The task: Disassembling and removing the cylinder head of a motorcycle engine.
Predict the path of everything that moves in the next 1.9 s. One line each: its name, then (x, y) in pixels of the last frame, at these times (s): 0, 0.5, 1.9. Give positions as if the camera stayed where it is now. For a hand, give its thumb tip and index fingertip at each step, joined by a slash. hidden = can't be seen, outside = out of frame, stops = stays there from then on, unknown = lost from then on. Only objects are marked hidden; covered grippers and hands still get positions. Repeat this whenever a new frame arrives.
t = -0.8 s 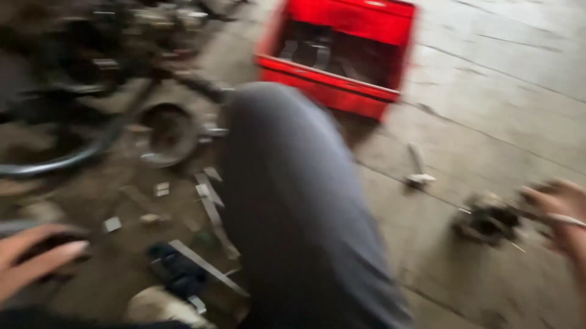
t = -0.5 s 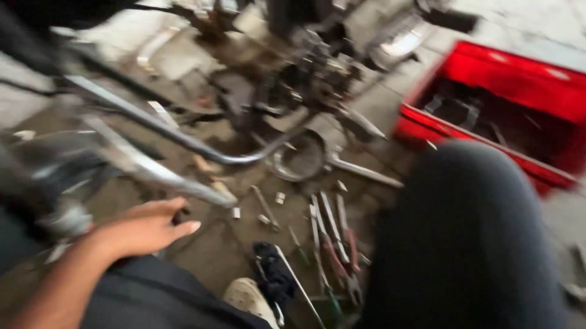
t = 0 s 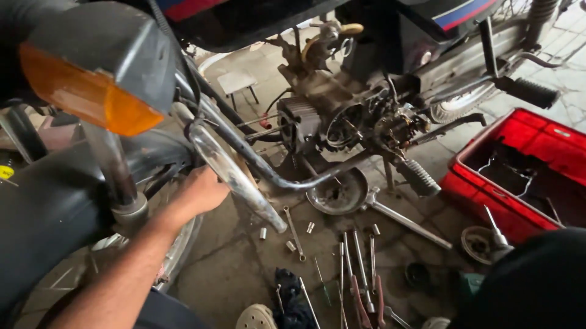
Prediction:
left hand: (235, 182)/(227, 168) (246, 161)/(240, 154) (268, 112)/(259, 106)

